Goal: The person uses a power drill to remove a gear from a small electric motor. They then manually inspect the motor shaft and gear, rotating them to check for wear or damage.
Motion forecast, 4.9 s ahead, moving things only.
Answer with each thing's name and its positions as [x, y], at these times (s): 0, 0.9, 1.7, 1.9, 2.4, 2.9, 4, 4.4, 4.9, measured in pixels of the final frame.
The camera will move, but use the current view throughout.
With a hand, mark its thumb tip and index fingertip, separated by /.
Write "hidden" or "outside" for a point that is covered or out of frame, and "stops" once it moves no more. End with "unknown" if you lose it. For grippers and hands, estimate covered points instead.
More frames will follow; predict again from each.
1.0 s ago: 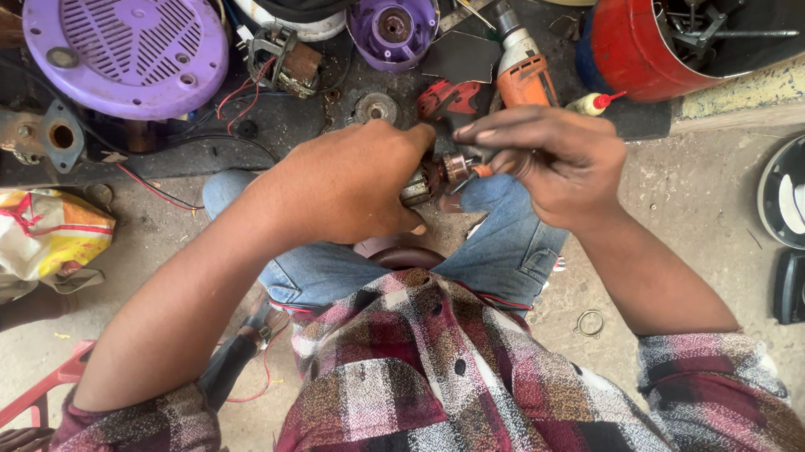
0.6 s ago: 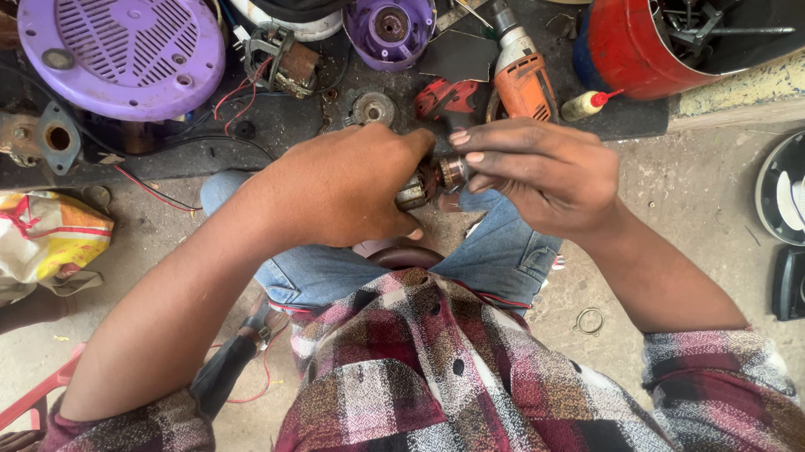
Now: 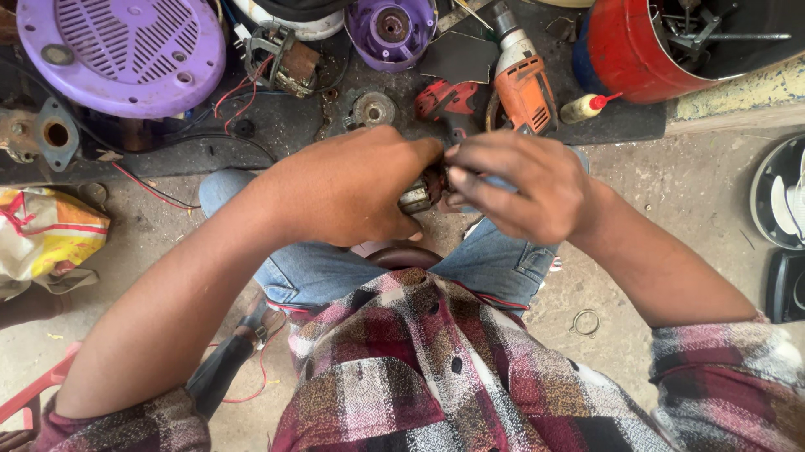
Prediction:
motor armature with steel shaft and copper commutator: [425, 190] [427, 193] [434, 190] [431, 195] [432, 188] [440, 175] [406, 106] [404, 102] [412, 124]
left hand: [419, 232]/[430, 165] [377, 197]/[386, 175] [405, 162]/[397, 155] [397, 174]/[391, 165] [388, 192]/[396, 172] [413, 159]/[407, 148] [356, 95]/[363, 61] [354, 93]/[344, 87] [373, 104]/[359, 102]
right hand: [451, 190]/[457, 169] [440, 202]/[451, 187] [447, 163]/[439, 174] [441, 180]/[446, 188] [441, 197]/[452, 192] [459, 181]/[466, 185] [419, 117]/[440, 109] [419, 90]/[438, 101] [420, 151]/[441, 141]

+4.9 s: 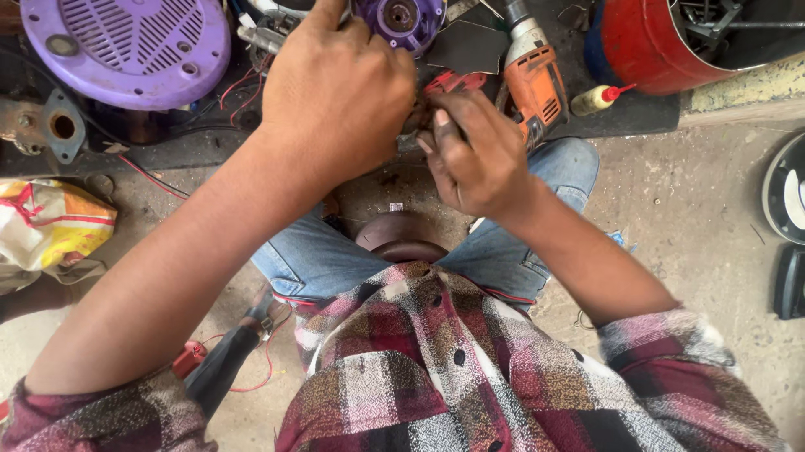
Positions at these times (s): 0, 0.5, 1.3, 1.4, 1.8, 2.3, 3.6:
motor armature with steel shaft and copper commutator: [416, 114] [416, 131] [403, 115] [401, 113] [406, 123] [414, 122] [314, 100]
left hand: [376, 94]/[362, 91] [381, 98]/[369, 89] [366, 120]/[357, 94] [361, 114]/[355, 93] [370, 99]/[361, 92] [370, 111]/[364, 90] [316, 123]/[302, 109]
right hand: [424, 142]/[446, 132] [447, 102]/[422, 121] [424, 126]/[438, 119] [418, 122]/[433, 111] [419, 126]/[417, 122] [437, 125]/[438, 81] [517, 110]/[525, 78]

